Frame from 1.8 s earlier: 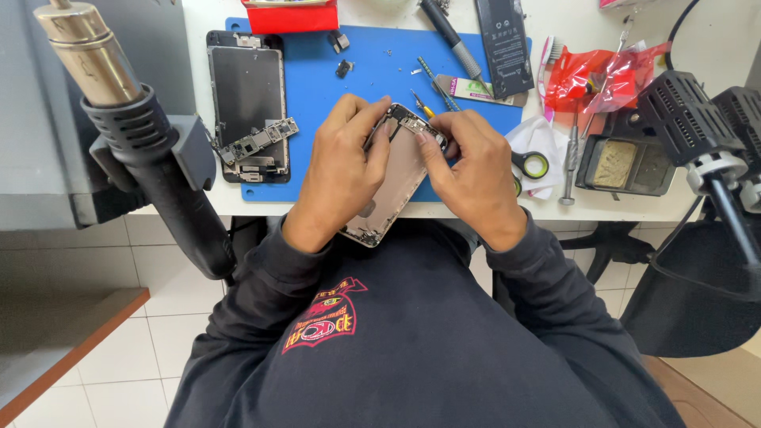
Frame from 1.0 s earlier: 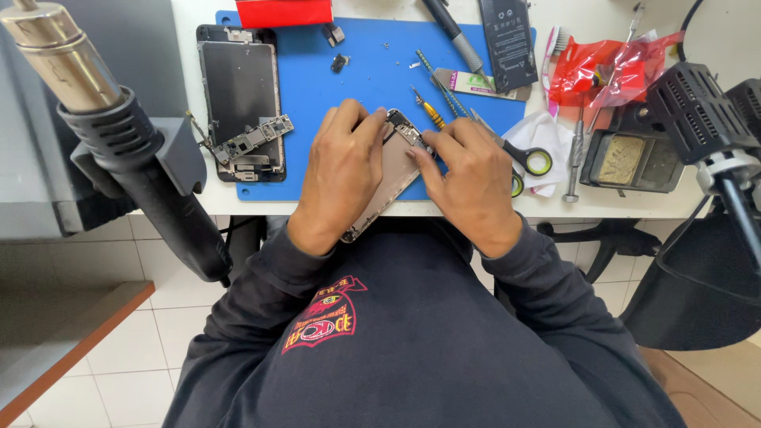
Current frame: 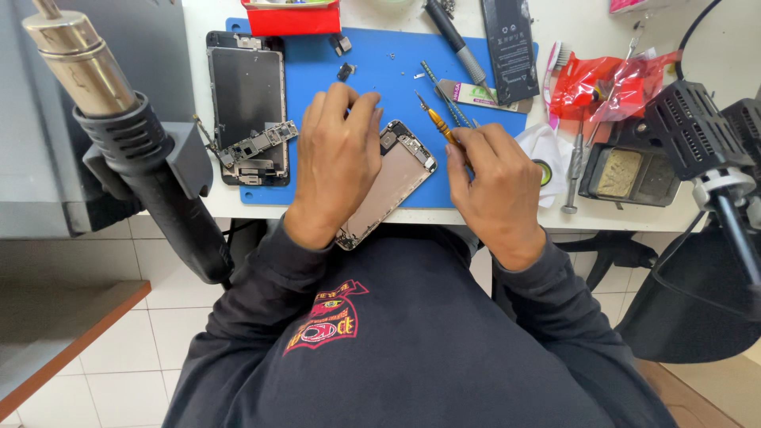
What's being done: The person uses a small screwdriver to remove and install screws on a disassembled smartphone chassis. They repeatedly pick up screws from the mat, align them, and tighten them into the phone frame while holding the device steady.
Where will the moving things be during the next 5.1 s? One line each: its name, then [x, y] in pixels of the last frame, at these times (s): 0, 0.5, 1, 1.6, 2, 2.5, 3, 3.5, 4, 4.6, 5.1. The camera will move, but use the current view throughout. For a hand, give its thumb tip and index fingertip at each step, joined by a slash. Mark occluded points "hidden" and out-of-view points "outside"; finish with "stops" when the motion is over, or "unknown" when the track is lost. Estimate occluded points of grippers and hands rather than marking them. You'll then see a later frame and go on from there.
small gold screwdriver: [445, 131] [456, 101] [461, 96] [462, 106] [459, 106] [463, 104] [464, 104] [458, 106] [458, 105] [459, 106] [452, 124]
left hand: [375, 110]/[377, 101] [382, 62]/[377, 77] [377, 54]/[376, 71] [362, 74]/[368, 58] [351, 85]/[369, 75] [351, 85]/[362, 83] [356, 86]/[361, 87] [376, 62]/[370, 85] [377, 57]/[374, 81] [375, 55]/[378, 64] [393, 62]/[403, 77]
right hand: [452, 142]/[454, 137] [460, 114]/[458, 102] [463, 113]/[461, 105] [466, 119]/[462, 114] [462, 117]/[458, 113] [465, 117]/[460, 114] [465, 118]/[461, 112] [458, 120]/[454, 116] [460, 119]/[454, 117] [460, 121]/[454, 117] [451, 135]/[449, 128]

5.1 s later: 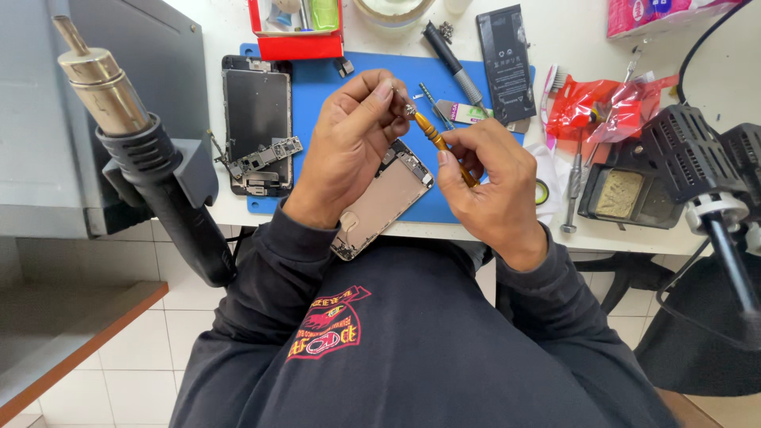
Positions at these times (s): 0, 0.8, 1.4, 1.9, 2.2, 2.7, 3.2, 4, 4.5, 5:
small gold screwdriver: [440, 144] [440, 146] [468, 145] [483, 159] [477, 173] [467, 177] [466, 177] [443, 169] stops
left hand: [390, 85]/[399, 99] [388, 90]/[404, 99] [393, 133]/[393, 127] [412, 175]/[402, 165] [405, 170]/[403, 164] [406, 171]/[402, 165] [399, 170]/[402, 163] [395, 172]/[402, 159] stops
right hand: [447, 153]/[444, 147] [446, 154]/[444, 148] [478, 155]/[475, 145] [483, 160]/[487, 162] [475, 171]/[477, 173] [463, 175]/[465, 177] [461, 175]/[462, 178] [432, 169]/[445, 166] [432, 168]/[431, 153] [429, 166]/[418, 146]

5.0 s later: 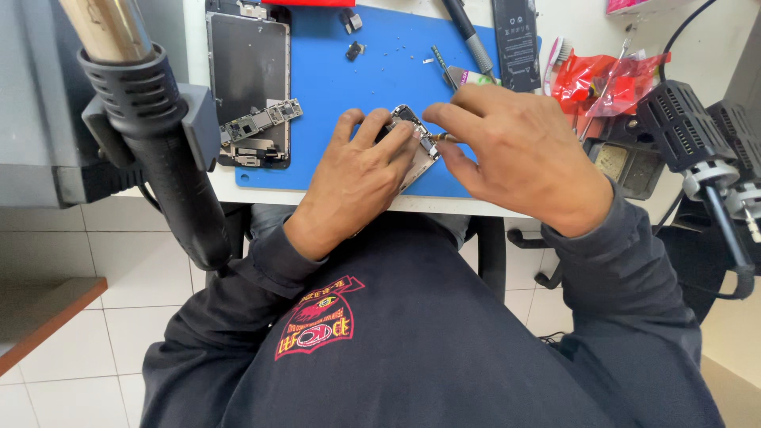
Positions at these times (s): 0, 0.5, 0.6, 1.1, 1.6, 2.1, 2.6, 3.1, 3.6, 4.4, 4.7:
small gold screwdriver: [457, 139] [455, 139] [455, 139] [457, 138] [457, 138] [465, 138] [462, 73] [451, 65] [479, 75] [486, 106] [489, 109]
left hand: [406, 150]/[411, 132] [405, 150]/[410, 137] [407, 151]/[413, 130] [414, 153]/[415, 136] [414, 152]/[416, 135] [410, 150]/[412, 140] [419, 144]/[406, 141] [419, 143]/[406, 142] [388, 98]/[383, 78] [404, 98]/[404, 98] [405, 101]/[405, 101]
right hand: [444, 139]/[435, 116] [445, 131]/[427, 113] [444, 130]/[441, 121] [444, 132]/[427, 107] [446, 134]/[422, 100] [457, 135]/[448, 124] [448, 69]/[444, 51] [438, 61]/[432, 46] [467, 70]/[476, 49] [475, 99]/[485, 81] [479, 101]/[488, 82]

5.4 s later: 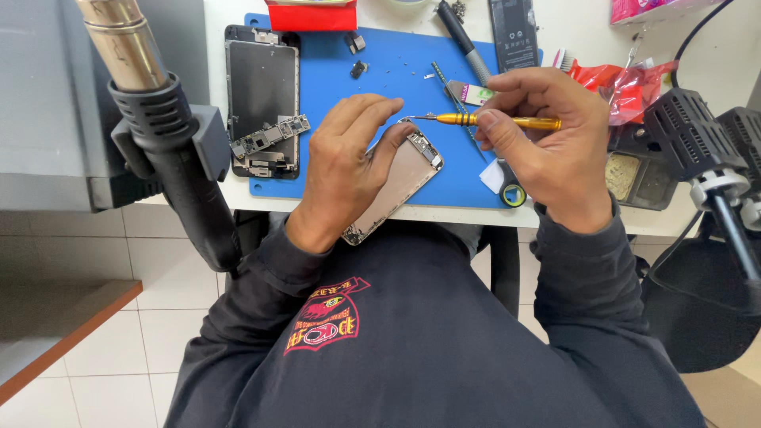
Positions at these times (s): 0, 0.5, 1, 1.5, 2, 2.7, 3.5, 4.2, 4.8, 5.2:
small gold screwdriver: [489, 120] [486, 135] [480, 141] [477, 142] [476, 142] [477, 141] [475, 142] hidden hidden hidden
left hand: [408, 123]/[400, 106] [405, 152]/[411, 148] [415, 156]/[413, 149] [410, 154]/[415, 146] [411, 154]/[412, 149] [409, 155]/[412, 148] [410, 156]/[415, 144] [396, 156]/[411, 147] stops
right hand: [480, 111]/[489, 85] [476, 131]/[478, 101] [466, 137]/[465, 111] [461, 139]/[459, 112] [463, 140]/[460, 111] [463, 138]/[462, 112] [460, 138]/[457, 109] [432, 143]/[430, 122] [437, 138]/[434, 115] [438, 137]/[435, 114]

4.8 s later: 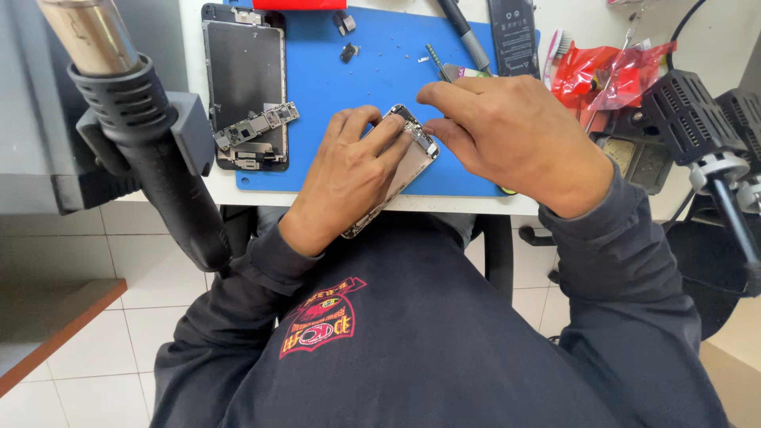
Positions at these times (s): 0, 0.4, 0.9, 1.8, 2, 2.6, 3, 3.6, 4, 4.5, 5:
right hand: [433, 125]/[430, 101] [435, 124]/[431, 100] [436, 123]/[435, 99] [430, 124]/[421, 105] [431, 123]/[420, 104] [433, 120]/[417, 101] [433, 123]/[407, 89] [429, 121]/[399, 88] [437, 129]/[393, 86] [433, 121]/[400, 88] [434, 121]/[416, 84]

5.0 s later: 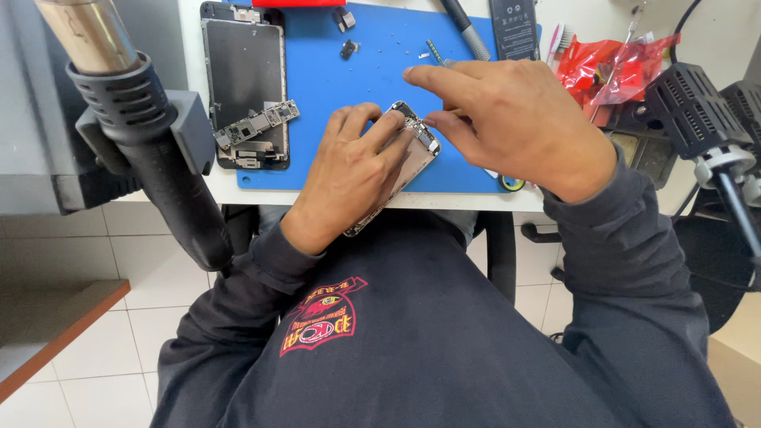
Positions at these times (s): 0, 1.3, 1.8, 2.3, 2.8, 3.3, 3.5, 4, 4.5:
small gold screwdriver: [454, 114] [471, 108] [492, 121] [493, 123] [495, 122] [496, 122] [494, 122] [502, 121] [503, 126]
left hand: [404, 145]/[409, 132] [402, 145]/[409, 133] [424, 136]/[418, 117] [418, 130]/[416, 124] [421, 131]/[420, 127] [421, 132]/[419, 128] [419, 132]/[417, 128] [419, 149]/[410, 140] [420, 156]/[418, 136]
right hand: [435, 118]/[416, 81] [444, 110]/[434, 70] [479, 110]/[481, 76] [481, 111]/[481, 77] [484, 109]/[486, 75] [485, 107]/[487, 75] [483, 109]/[484, 77] [495, 106]/[497, 75] [497, 112]/[501, 83]

